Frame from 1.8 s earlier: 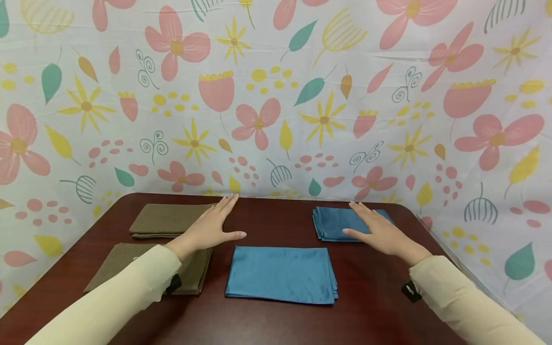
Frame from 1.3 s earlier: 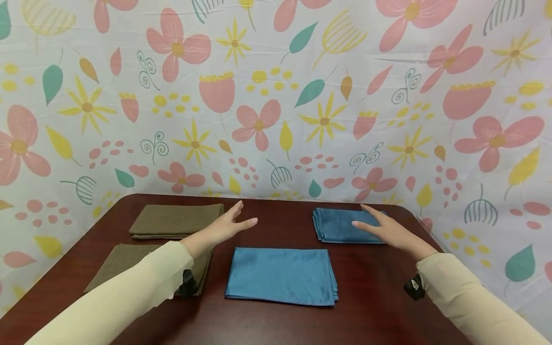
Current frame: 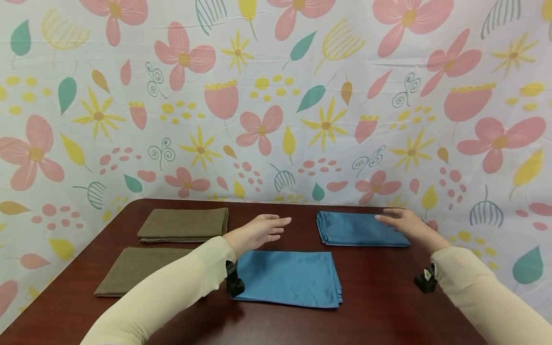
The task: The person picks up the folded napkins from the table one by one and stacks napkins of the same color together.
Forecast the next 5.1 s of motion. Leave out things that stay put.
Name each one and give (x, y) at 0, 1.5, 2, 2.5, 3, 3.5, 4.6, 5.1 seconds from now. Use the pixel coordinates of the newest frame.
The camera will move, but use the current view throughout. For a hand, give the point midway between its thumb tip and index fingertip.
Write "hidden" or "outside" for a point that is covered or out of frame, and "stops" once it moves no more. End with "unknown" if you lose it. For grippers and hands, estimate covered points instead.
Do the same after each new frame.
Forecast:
folded blue satin napkin: (361, 229) (361, 229) (361, 229) (361, 228) (360, 230) (358, 231) (352, 226) (346, 222)
left hand: (293, 218) (319, 215) (324, 219) (328, 222) (333, 223) (329, 222) (321, 217) (317, 214)
right hand: (389, 212) (412, 222) (413, 223) unknown

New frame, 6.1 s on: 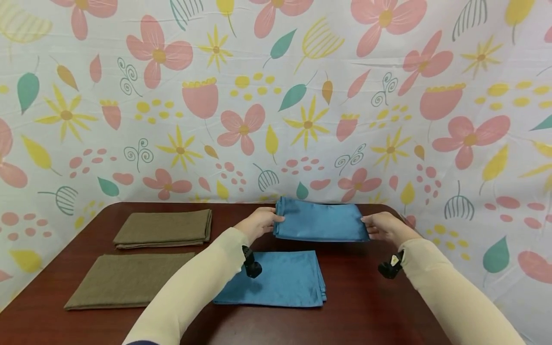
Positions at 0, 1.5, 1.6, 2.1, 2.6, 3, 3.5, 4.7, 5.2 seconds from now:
folded blue satin napkin: (320, 221) (299, 231) (296, 232) (282, 238) (275, 248) (272, 260) (272, 269) (272, 274) (271, 275)
left hand: (289, 214) (269, 226) (266, 227) (251, 229) (240, 240) (236, 252) (237, 262) (234, 268) (230, 270)
right hand: (370, 221) (351, 229) (349, 230) (337, 236) (332, 245) (329, 256) (330, 264) (330, 271) (332, 268)

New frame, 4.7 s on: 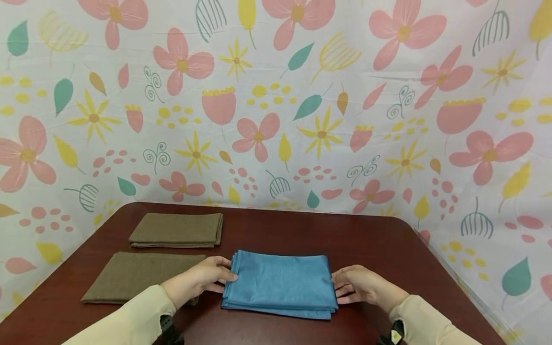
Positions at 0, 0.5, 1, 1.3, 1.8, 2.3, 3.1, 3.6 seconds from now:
left hand: (244, 272) (240, 274) (231, 272) (223, 270) (210, 269) (195, 270) (167, 265) (151, 259)
right hand: (339, 281) (342, 279) (342, 270) (338, 268) (321, 265) (303, 264) (283, 263) (264, 266)

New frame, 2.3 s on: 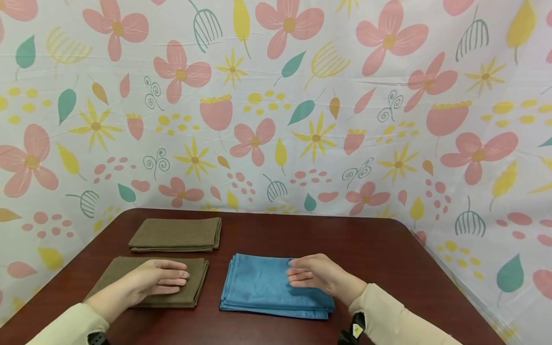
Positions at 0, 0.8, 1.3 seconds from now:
left hand: (193, 272) (165, 267) (150, 262)
right hand: (299, 264) (279, 263) (261, 266)

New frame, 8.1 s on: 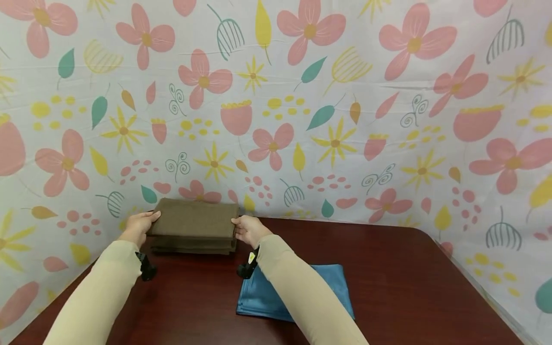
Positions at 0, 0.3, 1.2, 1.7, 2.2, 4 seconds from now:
folded olive-brown napkin: (193, 219) (195, 222) (197, 228) (196, 229) (195, 230) (198, 234)
left hand: (165, 213) (167, 216) (171, 219) (170, 223) (164, 227) (159, 231)
right hand: (246, 220) (245, 220) (246, 227) (246, 228) (246, 230) (255, 234)

